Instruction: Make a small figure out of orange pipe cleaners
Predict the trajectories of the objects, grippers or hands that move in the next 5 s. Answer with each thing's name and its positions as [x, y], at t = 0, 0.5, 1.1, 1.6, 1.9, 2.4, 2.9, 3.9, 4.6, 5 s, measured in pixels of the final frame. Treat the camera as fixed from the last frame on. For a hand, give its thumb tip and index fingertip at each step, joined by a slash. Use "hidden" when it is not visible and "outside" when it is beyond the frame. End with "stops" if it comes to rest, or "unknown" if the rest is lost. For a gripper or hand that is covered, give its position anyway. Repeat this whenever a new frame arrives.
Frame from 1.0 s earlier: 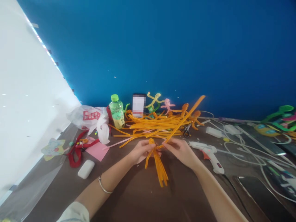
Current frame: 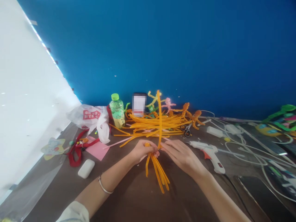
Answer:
left hand: [158, 149]/[157, 150] [160, 150]/[159, 151] [154, 150]/[153, 151] [156, 150]/[155, 151] [158, 149]/[157, 150] [161, 151]/[160, 151] [158, 150]/[159, 152] [158, 151]/[158, 153] [161, 151]/[161, 154] [160, 148]/[159, 152]
right hand: [167, 150]/[161, 145] [168, 147]/[162, 147] [164, 148]/[155, 149] [165, 151]/[159, 150] [162, 146]/[162, 152] [159, 143]/[165, 155] [168, 150]/[159, 147] [165, 151]/[157, 150] [161, 145]/[166, 156] [163, 146]/[161, 149]

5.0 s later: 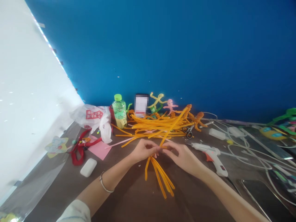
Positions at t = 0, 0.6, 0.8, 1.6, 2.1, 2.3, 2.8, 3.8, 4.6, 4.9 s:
right hand: [165, 147]/[163, 150] [169, 148]/[161, 148] [165, 144]/[161, 146] [166, 151]/[161, 154] [162, 145]/[165, 154] [161, 143]/[165, 155] [167, 149]/[162, 148] [165, 147]/[159, 146] [161, 144]/[165, 151] [170, 147]/[166, 143]

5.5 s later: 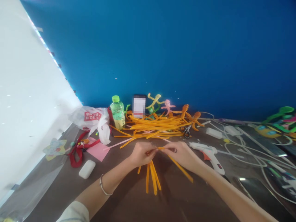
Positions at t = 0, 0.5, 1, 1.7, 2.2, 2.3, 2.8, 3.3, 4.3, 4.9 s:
orange pipe cleaner figure: [151, 161] [148, 156] [147, 158] [150, 161] [149, 160] [148, 159] [153, 138] [151, 136] [151, 140] [148, 152]
left hand: [157, 150]/[158, 151] [155, 147]/[156, 151] [156, 150]/[157, 153] [158, 151]/[159, 153] [156, 149]/[158, 148] [154, 146]/[156, 141] [160, 148]/[164, 148] [158, 145]/[158, 143] [162, 153]/[163, 151] [159, 149]/[161, 146]
right hand: [163, 148]/[162, 153] [166, 147]/[159, 144] [167, 153]/[157, 151] [160, 147]/[163, 150] [161, 146]/[162, 148] [162, 145]/[162, 146] [165, 147]/[164, 146] [162, 152]/[157, 151] [165, 153]/[164, 155] [165, 150]/[165, 150]

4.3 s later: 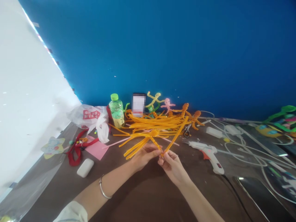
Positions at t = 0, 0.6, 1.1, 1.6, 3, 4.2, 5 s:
orange pipe cleaner figure: [150, 139] [146, 151] [152, 141] [147, 148] [148, 147] [147, 145] [151, 152]
left hand: [161, 152]/[162, 150] [158, 148]/[160, 145] [152, 148]/[157, 137] [157, 147]/[158, 148] [160, 149]/[160, 152] [159, 146]/[160, 149] [160, 154]/[161, 158]
right hand: [164, 152]/[163, 154] [164, 149]/[165, 149] [171, 147]/[171, 146] [164, 151]/[163, 153] [162, 157]/[159, 157] [166, 153]/[164, 152] [166, 152]/[166, 153]

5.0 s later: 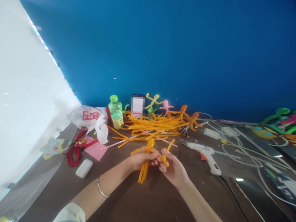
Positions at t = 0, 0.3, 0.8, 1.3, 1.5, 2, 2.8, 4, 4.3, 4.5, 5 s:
orange pipe cleaner figure: [149, 152] [147, 152] [145, 150] [144, 149] [144, 150] [147, 152] [147, 153] [145, 150] [147, 153] [148, 154] [148, 152]
left hand: [158, 154]/[159, 159] [156, 150]/[156, 152] [151, 144]/[152, 144] [152, 144]/[153, 145] [155, 146]/[156, 147] [159, 154]/[161, 155] [155, 151]/[156, 150] [157, 149]/[156, 150] [159, 158]/[159, 158] [159, 160]/[159, 162] [158, 152]/[156, 152]
right hand: [164, 152]/[164, 154] [165, 153]/[166, 153] [162, 155]/[160, 153] [164, 159]/[157, 156] [163, 160]/[157, 158] [162, 153]/[162, 154] [161, 153]/[161, 154] [162, 155]/[161, 155] [163, 153]/[163, 151] [161, 153]/[163, 151] [162, 150]/[164, 150]

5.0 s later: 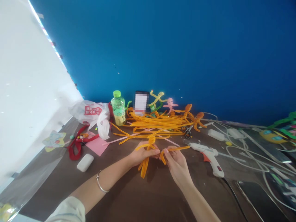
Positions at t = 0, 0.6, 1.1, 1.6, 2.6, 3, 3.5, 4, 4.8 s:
left hand: [160, 151]/[158, 151] [159, 152]/[156, 150] [155, 145]/[153, 144] [159, 151]/[155, 149] [158, 150]/[154, 148] [157, 150]/[153, 147] [157, 147]/[153, 146] [158, 149]/[159, 148] [159, 156]/[159, 153]
right hand: [165, 149]/[167, 149] [163, 152]/[165, 155] [161, 158]/[157, 154] [162, 158]/[159, 155] [163, 153]/[164, 156] [161, 153]/[162, 157] [161, 160]/[156, 157] [163, 159]/[159, 156] [162, 152]/[164, 153]

